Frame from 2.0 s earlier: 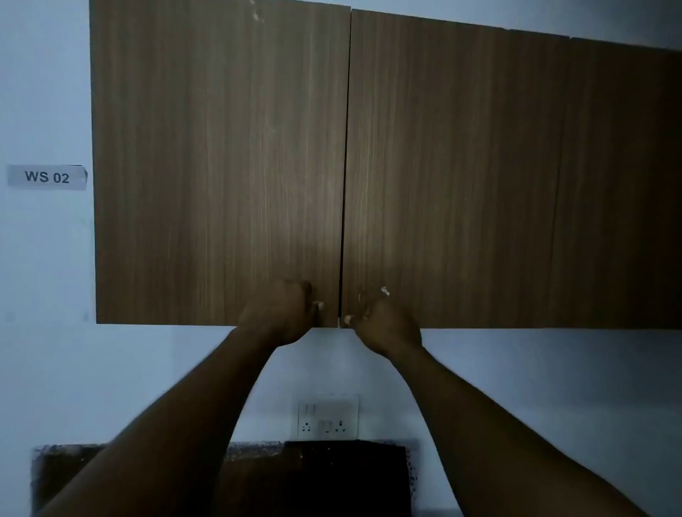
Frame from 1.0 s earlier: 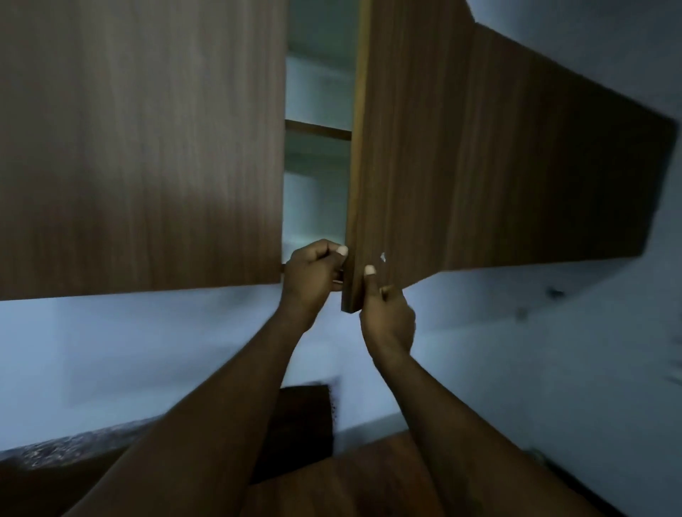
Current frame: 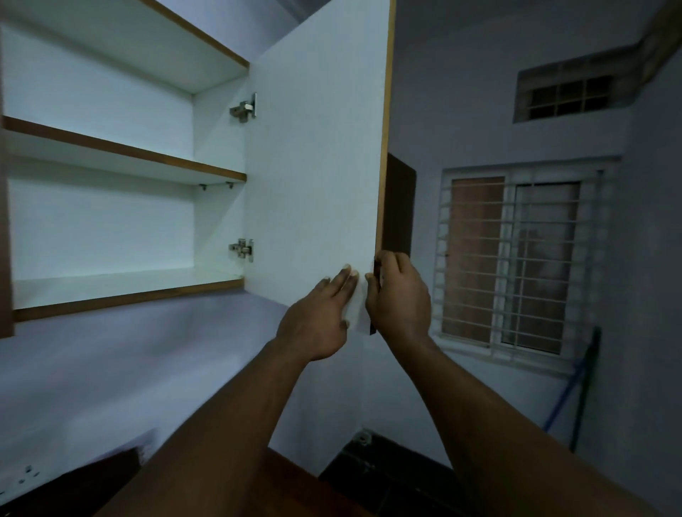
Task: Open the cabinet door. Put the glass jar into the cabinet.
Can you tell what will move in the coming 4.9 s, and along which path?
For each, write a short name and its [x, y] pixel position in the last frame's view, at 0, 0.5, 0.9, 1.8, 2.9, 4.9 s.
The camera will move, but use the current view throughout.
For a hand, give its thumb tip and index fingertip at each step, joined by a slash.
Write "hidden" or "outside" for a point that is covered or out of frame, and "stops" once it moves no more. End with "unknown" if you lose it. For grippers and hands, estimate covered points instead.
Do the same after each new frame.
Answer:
wooden cabinet door: [314, 160] [330, 166] [331, 165] [284, 282] stops
wooden cabinet door: [5, 213] hidden hidden outside hidden hidden
left hand: [350, 319]/[352, 268] [375, 312]/[375, 268] [371, 316]/[372, 271] [27, 313]/[11, 300] unknown
right hand: [369, 277]/[377, 257] [397, 300]/[398, 276] [386, 296]/[391, 280] [104, 328]/[113, 304] unknown

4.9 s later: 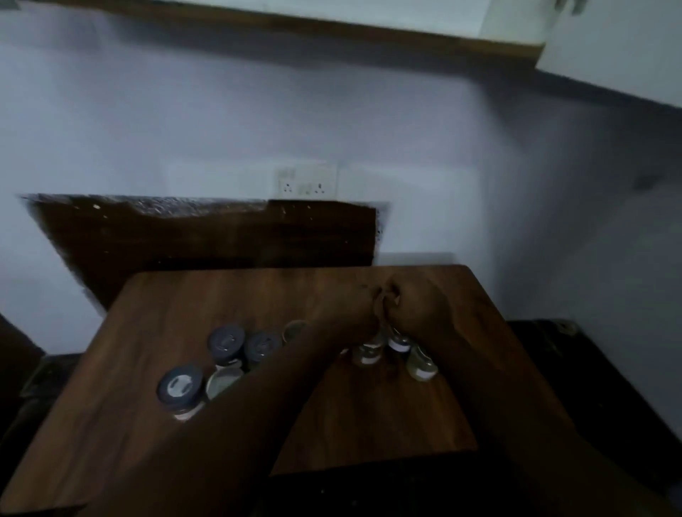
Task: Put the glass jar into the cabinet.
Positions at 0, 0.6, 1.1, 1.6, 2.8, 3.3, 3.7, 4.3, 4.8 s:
steel-lidded glass jar of green seeds: [422, 365] [449, 276] [472, 196] outside hidden hidden hidden [505, 1] [505, 1]
steel-lidded glass jar of black seeds: [399, 340] [399, 340] [399, 340] [399, 340] [399, 340] [412, 273] [427, 201] [462, 37] outside

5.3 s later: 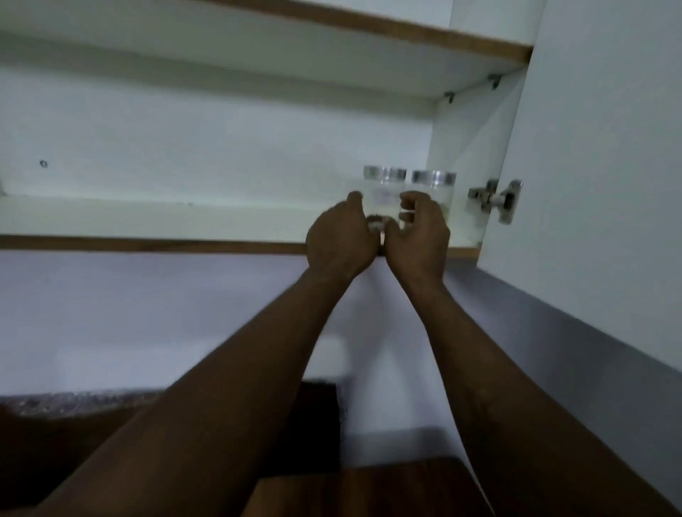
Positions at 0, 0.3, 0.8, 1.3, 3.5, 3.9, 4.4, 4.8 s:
steel-lidded glass jar of brown spice: outside outside outside [309, 459] hidden hidden [342, 190] [342, 190]
steel-lidded glass jar of cinnamon sticks: outside outside outside outside hidden outside [230, 179] [276, 184]
left hand: [377, 223]/[360, 205] [325, 434]/[330, 406] unknown
right hand: [392, 222]/[404, 197] [337, 420]/[329, 399] outside [311, 497]/[304, 409] unknown

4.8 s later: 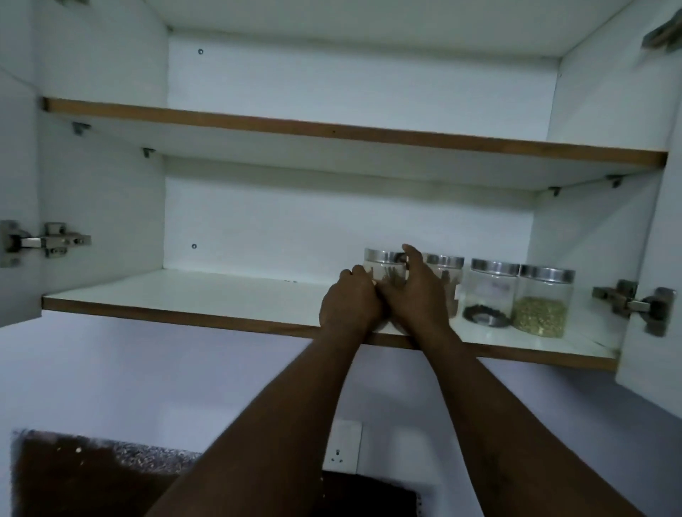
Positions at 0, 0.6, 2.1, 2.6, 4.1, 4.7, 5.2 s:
steel-lidded glass jar of orange powder: hidden hidden [239, 463] [321, 266] hidden hidden [336, 274]
grey-lidded jar of brown powder: outside outside outside hidden outside outside [237, 262]
left hand: [381, 294]/[365, 284] [321, 442]/[325, 424] [233, 465]/[232, 417] [322, 260]/[302, 236] outside outside [243, 290]/[214, 248]
right hand: [378, 280]/[406, 245] [332, 436]/[332, 422] [230, 487]/[280, 407] [334, 271]/[343, 233] outside outside [191, 274]/[268, 219]

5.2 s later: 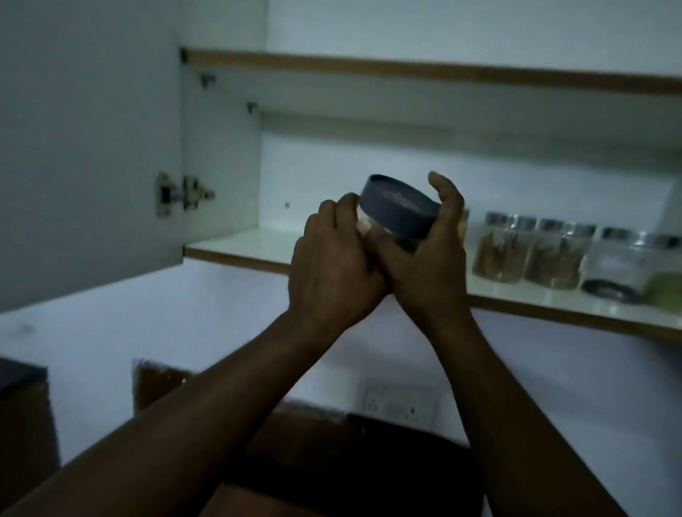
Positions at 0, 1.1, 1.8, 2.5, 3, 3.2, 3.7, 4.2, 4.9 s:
grey-lidded jar of brown powder: [394, 219] [387, 230] stops
steel-lidded glass jar of cloves: hidden hidden outside [241, 449] [323, 201] [330, 220] stops
left hand: [396, 248]/[360, 205] [361, 324]/[357, 305] outside [255, 454]/[215, 395] [326, 178]/[318, 181] [329, 208]/[323, 220] [333, 227]/[311, 246] [238, 434]/[248, 424] outside
right hand: [362, 229]/[426, 175] [354, 301]/[360, 282] outside [217, 492]/[271, 398] [302, 205]/[346, 175] [317, 237]/[348, 213] [332, 238]/[350, 223] [238, 446]/[240, 428] outside

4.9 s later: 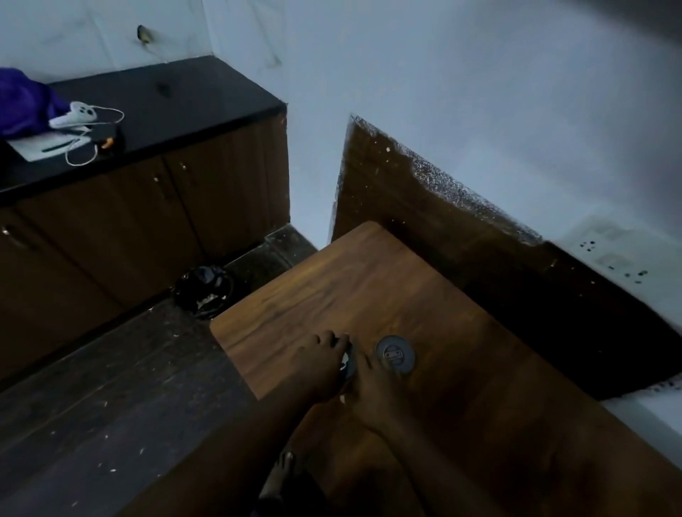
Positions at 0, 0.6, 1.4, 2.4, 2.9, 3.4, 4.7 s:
grey-lidded jar of tan powder: [345, 365] [563, 71] outside hidden hidden outside outside
grey-lidded clear jar: [394, 357] [394, 357] hidden hidden hidden [507, 206] outside
left hand: [349, 377]/[346, 331] [539, 123]/[512, 35] outside unknown
right hand: [341, 394]/[356, 340] [485, 133]/[568, 75] outside unknown

